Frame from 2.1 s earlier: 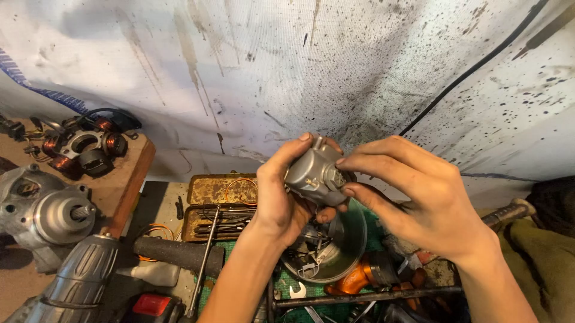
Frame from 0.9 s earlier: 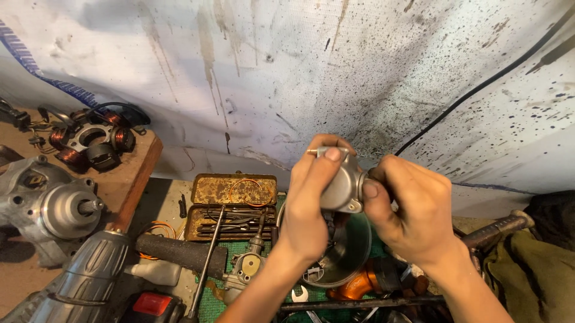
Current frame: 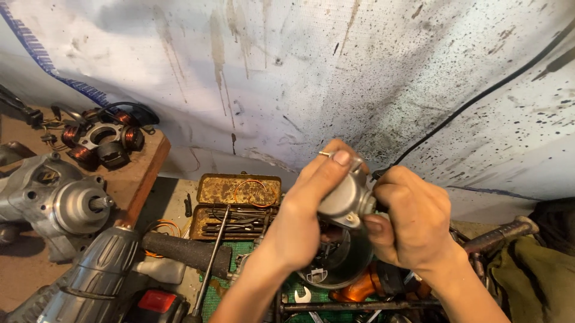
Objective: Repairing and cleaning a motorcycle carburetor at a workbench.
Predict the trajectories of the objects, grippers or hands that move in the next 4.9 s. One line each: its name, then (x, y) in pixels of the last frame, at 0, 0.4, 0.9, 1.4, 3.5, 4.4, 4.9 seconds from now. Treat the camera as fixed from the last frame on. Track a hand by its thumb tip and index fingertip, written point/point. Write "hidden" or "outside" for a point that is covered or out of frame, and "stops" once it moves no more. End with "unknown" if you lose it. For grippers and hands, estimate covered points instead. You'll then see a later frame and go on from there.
silver carburetor float bowl: (346, 195) (354, 195) (347, 184) (349, 185) outside (440, 190) (434, 237)
large adjustable wrench: hidden hidden hidden hidden outside (377, 156) (448, 155)
left hand: (337, 152)/(356, 175) (349, 170)/(357, 163) (344, 155)/(350, 152) (343, 152)/(358, 158) outside (431, 174)/(446, 148) (429, 200)/(421, 128)
right hand: (362, 207)/(377, 197) (381, 203)/(381, 191) (379, 177)/(392, 187) (379, 178)/(391, 182) outside (391, 246)/(478, 163) (399, 252)/(453, 206)

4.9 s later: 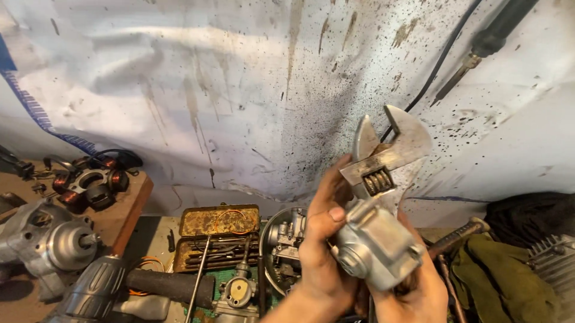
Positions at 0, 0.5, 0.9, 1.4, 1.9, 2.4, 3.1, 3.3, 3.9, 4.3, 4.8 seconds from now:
silver carburetor float bowl: (377, 244) (405, 265) (318, 172) (326, 172) (342, 179) (352, 197) (350, 202) (356, 208) (357, 212) (355, 206) (352, 205)
large adjustable wrench: (388, 175) (419, 174) (470, 248) (437, 258) (408, 251) (394, 267) (409, 240) (413, 245) (409, 256) (400, 255) (393, 261)
left hand: (346, 212)/(352, 157) (434, 234)/(387, 229) (275, 167)/(315, 159) (286, 158)/(333, 151) (301, 160)/(346, 160) (332, 166)/(352, 182) (338, 176)/(351, 161) (344, 176)/(373, 172) (359, 183)/(380, 185) (354, 184)/(368, 176) (358, 198)/(358, 177)
right hand: (361, 263)/(399, 217) (399, 235)/(431, 194) (466, 247)/(443, 240) (444, 264)/(416, 238) (406, 264)/(399, 227) (399, 286)/(395, 245) (415, 253)/(412, 253) (422, 261)/(419, 258) (412, 272)/(404, 254) (406, 269)/(380, 258) (405, 269)/(374, 272)

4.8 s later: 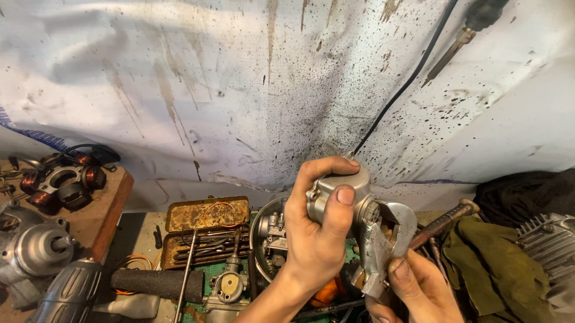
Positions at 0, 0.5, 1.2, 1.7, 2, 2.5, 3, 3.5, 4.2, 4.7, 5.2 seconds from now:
silver carburetor float bowl: (341, 197) (352, 201) (343, 225) (350, 252) (352, 232) (361, 252) (371, 242) (377, 256) (356, 207) (335, 192) (325, 192)
large adjustable wrench: (386, 251) (388, 258) (408, 266) (408, 274) (408, 265) (409, 283) (422, 280) (427, 286) (411, 270) (464, 304) (475, 310)
left hand: (347, 191)/(347, 167) (361, 199)/(357, 178) (346, 185)/(367, 188) (361, 201)/(379, 231) (355, 186)/(380, 211) (380, 221)/(395, 237) (393, 217)/(399, 220) (404, 245)/(413, 238) (347, 194)/(371, 163) (316, 166)/(349, 152) (304, 167)/(335, 153)
right hand: (399, 260)/(367, 263) (402, 267)/(369, 269) (417, 293)/(408, 243) (417, 290)/(399, 250) (414, 286)/(405, 254) (417, 302)/(402, 260) (430, 290)/(421, 254) (443, 307)/(425, 257) (414, 286)/(412, 250) (439, 267)/(440, 260) (462, 257)/(474, 256)

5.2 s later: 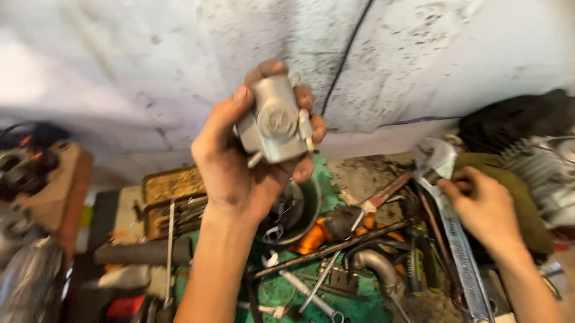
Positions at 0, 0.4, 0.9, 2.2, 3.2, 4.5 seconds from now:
silver carburetor float bowl: (274, 121) (225, 190) (288, 310) (358, 268) (326, 218) (350, 223)
large adjustable wrench: (452, 229) (441, 222) (431, 207) stops
silver carburetor body: (211, 170) (211, 170) (211, 170) (211, 170) (279, 185) (254, 236)
left hand: (241, 92)/(282, 74) (183, 166)/(223, 136) (299, 304)/(287, 274) (328, 298)/(320, 240) (298, 199)/(267, 153) (191, 217)/(247, 188)
right hand: (441, 183)/(453, 181) (434, 183)/(450, 185) (349, 299)/(346, 262) (357, 282)/(358, 227) (356, 233)/(334, 192) (356, 243)/(368, 190)

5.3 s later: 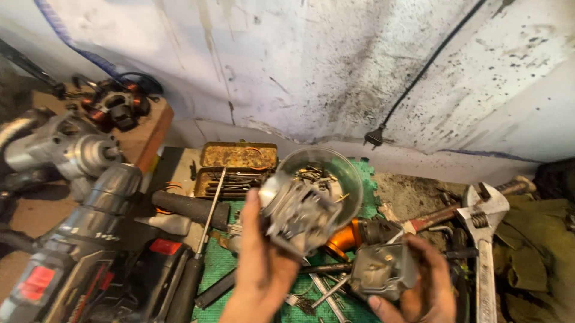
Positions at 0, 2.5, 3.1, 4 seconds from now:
silver carburetor float bowl: (382, 271) (368, 189) (368, 189) hidden
silver carburetor body: (299, 215) (357, 314) (355, 223) (291, 196)
left hand: (250, 196)/(290, 188) (322, 295)/(353, 297) (305, 203)/(321, 198) (264, 182)/(270, 168)
right hand: (376, 293)/(409, 241) (375, 291)/(370, 271) (328, 251)/(381, 199) (289, 220)/(321, 168)

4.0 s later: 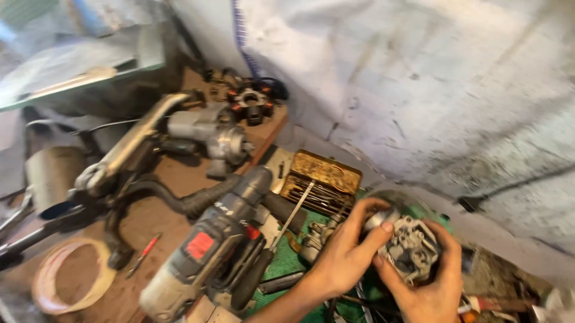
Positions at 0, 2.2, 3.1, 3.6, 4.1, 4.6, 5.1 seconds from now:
silver carburetor body: (406, 247) (188, 208) (111, 259) (128, 288) (136, 304) outside outside
curled sandpaper sheet: (56, 181) (56, 181) (56, 181) (56, 181) (56, 181) (56, 181) outside
grey starter motor: (211, 136) (211, 136) (199, 133) (188, 118) (179, 104) stops
left hand: (387, 226)/(384, 208) (147, 256)/(129, 200) (144, 255)/(55, 257) unknown
right hand: (381, 260)/(429, 224) (182, 304)/(156, 251) (192, 166)/(189, 95) (188, 136)/(192, 82) (203, 98)/(206, 72) (57, 185)/(28, 156) (4, 171)/outside

